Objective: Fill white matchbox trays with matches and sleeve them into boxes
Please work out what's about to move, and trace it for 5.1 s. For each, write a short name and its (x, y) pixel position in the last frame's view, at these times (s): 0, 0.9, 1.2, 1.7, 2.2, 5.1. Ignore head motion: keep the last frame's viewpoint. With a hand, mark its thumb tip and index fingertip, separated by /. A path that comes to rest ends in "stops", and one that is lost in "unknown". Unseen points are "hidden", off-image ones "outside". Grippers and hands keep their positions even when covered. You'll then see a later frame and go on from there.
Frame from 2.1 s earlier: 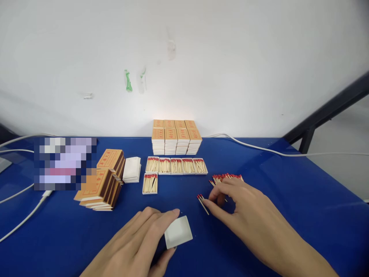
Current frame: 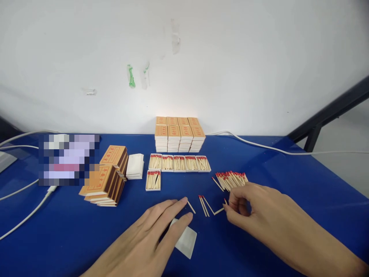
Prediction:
empty white matchbox tray: (185, 239) (185, 239) (185, 239) (184, 235) (186, 236) (190, 255)
small bunch of red-tipped matches: (204, 205) (198, 205) (197, 205) (197, 203) (197, 203) (194, 208)
left hand: (176, 265)/(192, 217) (174, 246)/(199, 219) (173, 243)/(198, 221) (189, 267)/(197, 219) (187, 263)/(198, 216) (159, 231)/(187, 224)
right hand: (228, 203)/(238, 216) (212, 200)/(211, 207) (215, 195)/(215, 204) (210, 195)/(216, 207) (201, 188)/(205, 194) (197, 200)/(204, 207)

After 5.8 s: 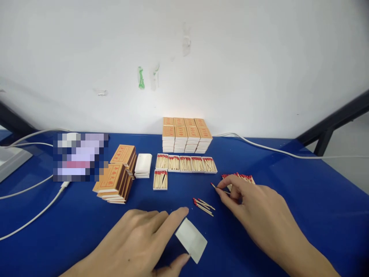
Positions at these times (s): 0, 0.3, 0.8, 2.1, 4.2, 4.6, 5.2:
red-tipped match: (217, 189) (205, 198) hidden hidden hidden hidden hidden
left hand: (184, 245)/(186, 212) (187, 261)/(188, 217) (190, 253)/(194, 225) (187, 249)/(192, 225) unknown
right hand: (219, 189)/(222, 193) (209, 199)/(208, 203) (228, 195)/(227, 193) (226, 181)/(231, 185) (212, 204)/(213, 211) (228, 184)/(229, 184) (209, 193)/(212, 201)

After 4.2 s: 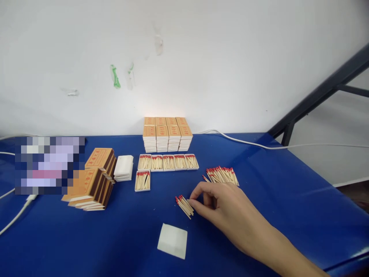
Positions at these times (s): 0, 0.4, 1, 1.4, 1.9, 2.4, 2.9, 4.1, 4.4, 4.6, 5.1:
empty white matchbox tray: (172, 241) (172, 241) (172, 241) (172, 241) (174, 247) stops
red-tipped match: hidden hidden (189, 193) (192, 195) (191, 202) (191, 202) (191, 202) hidden hidden hidden hidden
right hand: (193, 200)/(194, 206) (208, 180)/(210, 179) (190, 189)/(194, 197) (189, 191)/(198, 201) (207, 174)/(210, 179) (214, 179)/(214, 183) (197, 192)/(200, 199) (213, 179)/(216, 181) (215, 181)/(217, 185) (212, 183)/(215, 188) (192, 186)/(200, 195)

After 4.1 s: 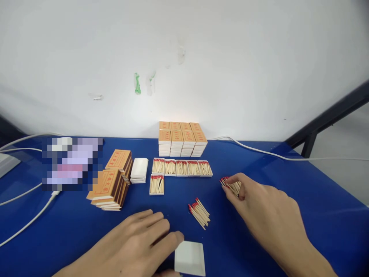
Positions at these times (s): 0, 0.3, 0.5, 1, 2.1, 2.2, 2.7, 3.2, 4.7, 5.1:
red-tipped match: hidden hidden hidden (224, 213) (224, 213) (224, 213) (224, 213) (215, 204) hidden hidden
left hand: (184, 269)/(181, 240) (186, 269)/(183, 239) (186, 271)/(183, 239) (185, 266)/(184, 238) (182, 266)/(184, 238) (182, 268)/(183, 240) (181, 267)/(183, 238) (181, 265)/(183, 237) (179, 264)/(183, 236) (181, 261)/(183, 234)
right hand: (229, 187)/(231, 189) (230, 190)/(232, 194) (228, 191)/(231, 197) (208, 192)/(216, 203) (213, 196)/(215, 200) (216, 198)/(216, 201) (223, 202)/(232, 211) (216, 201)/(222, 209) (210, 192)/(212, 201) (227, 183)/(229, 186)

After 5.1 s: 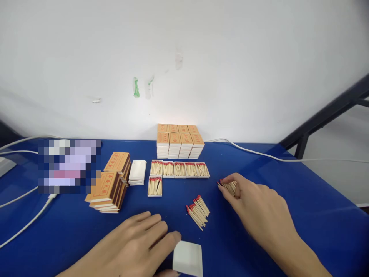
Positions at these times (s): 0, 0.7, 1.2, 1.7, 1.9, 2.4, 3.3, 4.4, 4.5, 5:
right hand: (224, 185)/(225, 187) (209, 198)/(213, 205) (211, 192)/(216, 202) (207, 193)/(211, 206) (206, 196)/(212, 206) (212, 186)/(218, 199) (223, 184)/(229, 191) (200, 201)/(209, 215) (201, 200)/(208, 214) (196, 211)/(206, 221)

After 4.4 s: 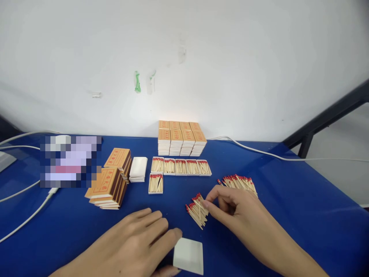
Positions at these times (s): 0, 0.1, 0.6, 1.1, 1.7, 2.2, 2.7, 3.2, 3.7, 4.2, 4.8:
left hand: (181, 258)/(182, 235) (182, 260)/(183, 235) (181, 260)/(182, 236) (179, 261)/(182, 236) (181, 271)/(184, 224) (173, 259)/(190, 219) (173, 261)/(188, 221) (186, 267)/(183, 235) (183, 264)/(181, 238) (184, 270)/(182, 243) (181, 267)/(181, 242)
right hand: (202, 199)/(210, 213) (202, 198)/(209, 212) (197, 209)/(207, 219) (205, 211)/(208, 219) (205, 213)/(209, 220) (207, 197)/(213, 205) (222, 181)/(228, 188) (224, 184)/(229, 192) (204, 199)/(214, 212) (198, 206)/(209, 220) (198, 206)/(209, 217)

